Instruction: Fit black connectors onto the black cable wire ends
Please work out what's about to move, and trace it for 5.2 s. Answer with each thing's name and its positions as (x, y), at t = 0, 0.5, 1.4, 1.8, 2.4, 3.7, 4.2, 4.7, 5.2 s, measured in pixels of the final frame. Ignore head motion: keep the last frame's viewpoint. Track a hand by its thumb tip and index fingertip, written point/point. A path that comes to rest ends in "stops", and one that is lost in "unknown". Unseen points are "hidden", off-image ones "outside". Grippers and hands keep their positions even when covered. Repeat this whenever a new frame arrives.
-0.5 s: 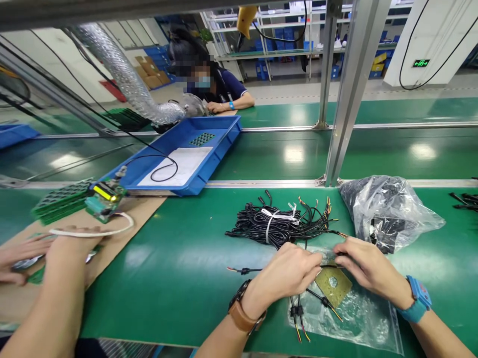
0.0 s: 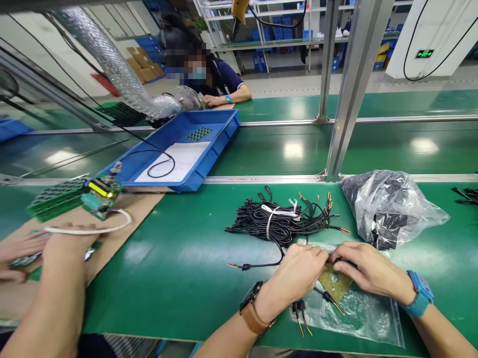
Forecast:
black cable with stripped wire ends: (327, 261) (327, 263) (329, 261) (332, 254) (326, 258) (323, 247) (323, 253) stops
small black connector: (334, 262) (334, 262) (347, 245) (341, 242) (341, 243) (336, 245) (328, 254) (330, 253) (327, 259)
left hand: (322, 264)/(321, 267) (313, 263)/(316, 270) (323, 262)/(320, 266) (326, 257)/(327, 262) (334, 258)/(336, 262) (321, 250)/(322, 253) (320, 253)/(324, 262) (321, 253)/(323, 262) (321, 257)/(319, 271)
right hand: (336, 262)/(335, 265) (338, 260)/(336, 265) (346, 246)/(343, 249) (342, 245)/(338, 244) (343, 241)/(337, 239) (337, 252)/(333, 245) (333, 261)/(327, 262) (334, 258)/(336, 262) (330, 264)/(327, 268)

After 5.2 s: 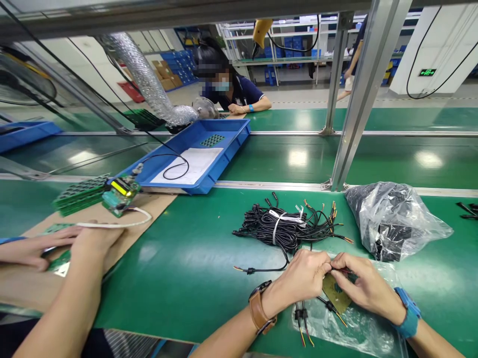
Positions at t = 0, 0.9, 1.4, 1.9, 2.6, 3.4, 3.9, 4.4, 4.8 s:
black cable with stripped wire ends: (329, 264) (330, 261) (329, 264) (323, 285) (320, 298) stops
small black connector: (332, 266) (334, 262) (332, 265) (333, 296) (322, 307) stops
black cable with stripped wire ends: hidden hidden hidden hidden hidden (327, 233) (333, 242) (331, 276) (330, 270)
small black connector: hidden hidden hidden hidden hidden hidden (381, 229) (364, 242) (335, 269)
left hand: (326, 265)/(323, 279) (327, 263)/(329, 268) (323, 264)/(326, 272) (323, 291)/(328, 295) (301, 257)/(317, 257) (323, 252)/(328, 239) (328, 252)/(331, 249) (329, 276)/(324, 278) (320, 267)/(323, 275)
right hand: (334, 273)/(331, 276) (337, 267)/(333, 268) (334, 270)/(330, 273) (368, 249)/(362, 254) (374, 236)/(374, 239) (373, 236)/(370, 238) (380, 230)/(379, 225) (362, 247)/(358, 241) (340, 273)/(342, 279)

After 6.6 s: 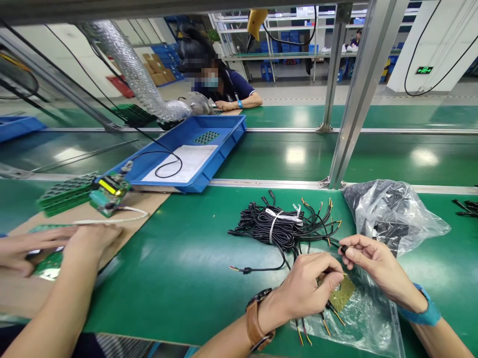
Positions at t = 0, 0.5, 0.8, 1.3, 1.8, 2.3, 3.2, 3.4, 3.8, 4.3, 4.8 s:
black cable with stripped wire ends: (329, 272) (330, 263) (329, 263) (329, 264) (329, 261) (329, 260) (329, 261) (328, 261) (328, 261) (328, 254) (328, 258)
small black connector: (344, 250) (340, 258) (339, 258) (339, 261) (338, 258) (338, 257) (337, 257) (338, 256) (336, 258) (340, 252) (333, 258)
left hand: (338, 275)/(340, 280) (330, 262)/(331, 272) (331, 263)/(330, 274) (329, 263)/(330, 273) (329, 259)/(329, 268) (328, 258)/(329, 265) (328, 260)/(330, 267) (328, 261)/(331, 269) (328, 261)/(331, 267) (325, 258)/(322, 263) (326, 258)/(326, 269)
right hand: (346, 250)/(339, 246) (343, 259)/(336, 256) (341, 258)/(337, 257) (342, 262)/(337, 262) (340, 259)/(335, 258) (339, 260)/(335, 257) (338, 259)/(335, 258) (338, 258)/(335, 256) (337, 261)/(334, 260) (342, 257)/(338, 254) (337, 262)/(334, 267)

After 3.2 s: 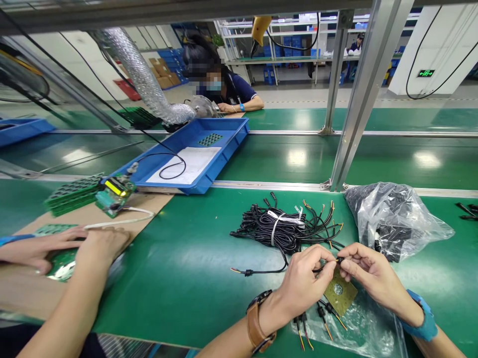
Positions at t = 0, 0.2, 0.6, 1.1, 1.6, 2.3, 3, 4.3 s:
black cable with stripped wire ends: (331, 264) (330, 264) (331, 264) (330, 257) (331, 261) (328, 259) (329, 260) (308, 280)
small black connector: (340, 260) (340, 259) (339, 261) (343, 255) (335, 261) (333, 259) (335, 261) (314, 281)
left hand: (330, 263)/(332, 270) (331, 264)/(333, 272) (331, 264)/(334, 270) (327, 261)/(325, 266) (328, 261)/(328, 272) (327, 260)/(327, 266) (327, 260)/(329, 267) (323, 279)/(315, 289)
right hand: (340, 262)/(337, 261) (341, 261)/(338, 260) (339, 264)/(337, 263) (344, 260)/(340, 257) (339, 266)/(337, 270) (339, 263)/(337, 266) (336, 267)/(333, 265) (376, 238)/(370, 245)

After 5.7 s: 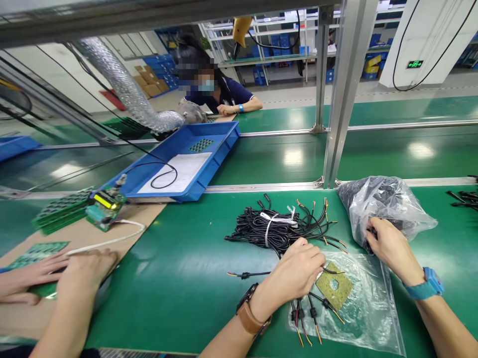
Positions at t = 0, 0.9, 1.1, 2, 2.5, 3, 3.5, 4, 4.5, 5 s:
black cable with stripped wire ends: (325, 271) (325, 268) (326, 267) (327, 265) (326, 251) (325, 248) (324, 246) (324, 245) (324, 245) (325, 257)
small black connector: hidden (331, 266) (330, 266) (343, 241) (347, 236) (345, 239) (344, 242) (344, 242) (344, 243) (336, 252)
left hand: (322, 266)/(318, 272) (314, 269)/(317, 277) (316, 269)/(318, 276) (325, 265)/(322, 271) (320, 254)/(319, 261) (319, 251)/(318, 259) (317, 249)/(317, 257) (317, 249)/(317, 256) (316, 248)/(316, 257) (329, 263)/(330, 256)
right hand: (368, 231)/(367, 233) (336, 270)/(339, 278) (335, 268)/(338, 278) (345, 245)/(341, 242) (348, 238)/(342, 231) (347, 240)/(343, 237) (346, 242)/(342, 240) (346, 244)/(342, 240) (347, 245)/(343, 241) (335, 255)/(333, 252)

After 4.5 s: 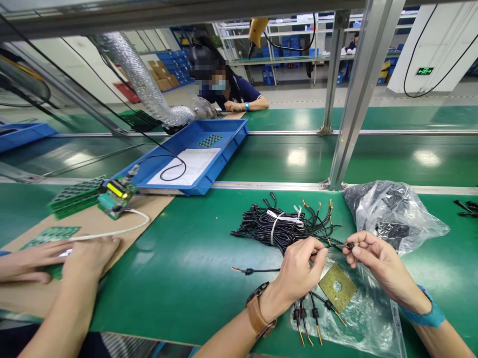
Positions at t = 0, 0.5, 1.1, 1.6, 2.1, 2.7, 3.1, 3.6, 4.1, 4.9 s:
black cable with stripped wire ends: (329, 247) (330, 259) (331, 261) (331, 262) (330, 255) (328, 260) (327, 256) (327, 262) (328, 258) (328, 258)
small black connector: (350, 246) (341, 253) (342, 259) (342, 259) (343, 252) (331, 261) (332, 257) (330, 263) (333, 258) (333, 259)
left hand: (322, 249)/(321, 257) (334, 264)/(335, 258) (333, 262)/(331, 268) (332, 262)/(331, 269) (327, 259)/(326, 262) (322, 258)/(326, 265) (326, 257)/(330, 262) (324, 260)/(329, 271) (326, 257)/(326, 267) (326, 257)/(326, 266)
right hand: (353, 247)/(348, 244) (341, 257)/(338, 254) (344, 260)/(340, 262) (344, 259)/(340, 262) (344, 257)/(341, 252) (335, 266)/(331, 269) (338, 261)/(338, 264) (334, 266)/(332, 272) (336, 264)/(335, 266) (336, 264)/(334, 266)

